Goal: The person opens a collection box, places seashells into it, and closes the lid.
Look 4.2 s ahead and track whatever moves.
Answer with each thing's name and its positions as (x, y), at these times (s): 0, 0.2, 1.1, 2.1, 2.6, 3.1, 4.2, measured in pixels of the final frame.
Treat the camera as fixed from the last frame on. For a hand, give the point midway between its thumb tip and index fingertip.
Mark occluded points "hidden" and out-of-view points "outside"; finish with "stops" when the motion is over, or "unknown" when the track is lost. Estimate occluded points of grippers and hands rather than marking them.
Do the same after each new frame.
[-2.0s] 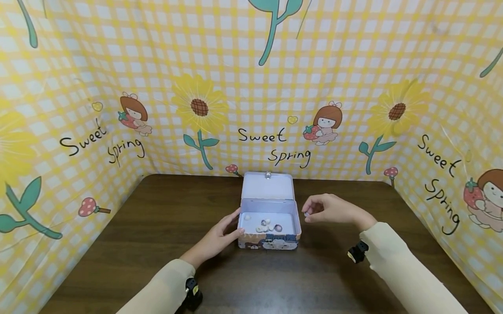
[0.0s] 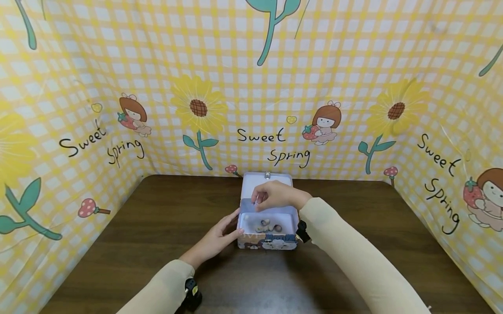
right hand: (247, 206) (245, 206) (243, 210) (245, 212) (250, 207) (264, 193) (284, 188)

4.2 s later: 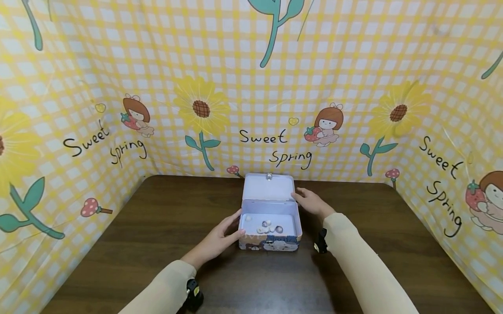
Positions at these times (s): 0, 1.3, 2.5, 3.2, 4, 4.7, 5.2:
right hand: (286, 190) (286, 188) (288, 189) (289, 194) (289, 203) (288, 206) (288, 208)

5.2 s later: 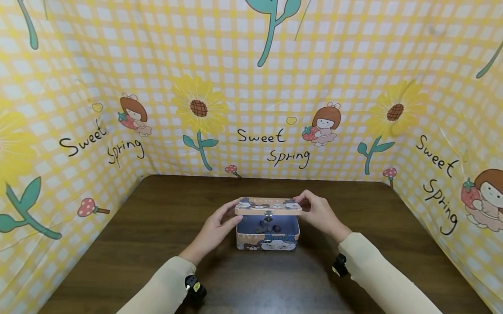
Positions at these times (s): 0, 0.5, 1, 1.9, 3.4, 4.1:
left hand: (233, 207) (233, 208) (233, 210) (233, 214) (233, 226) unknown
right hand: (286, 207) (287, 210) (276, 216) (263, 222) (261, 237) unknown

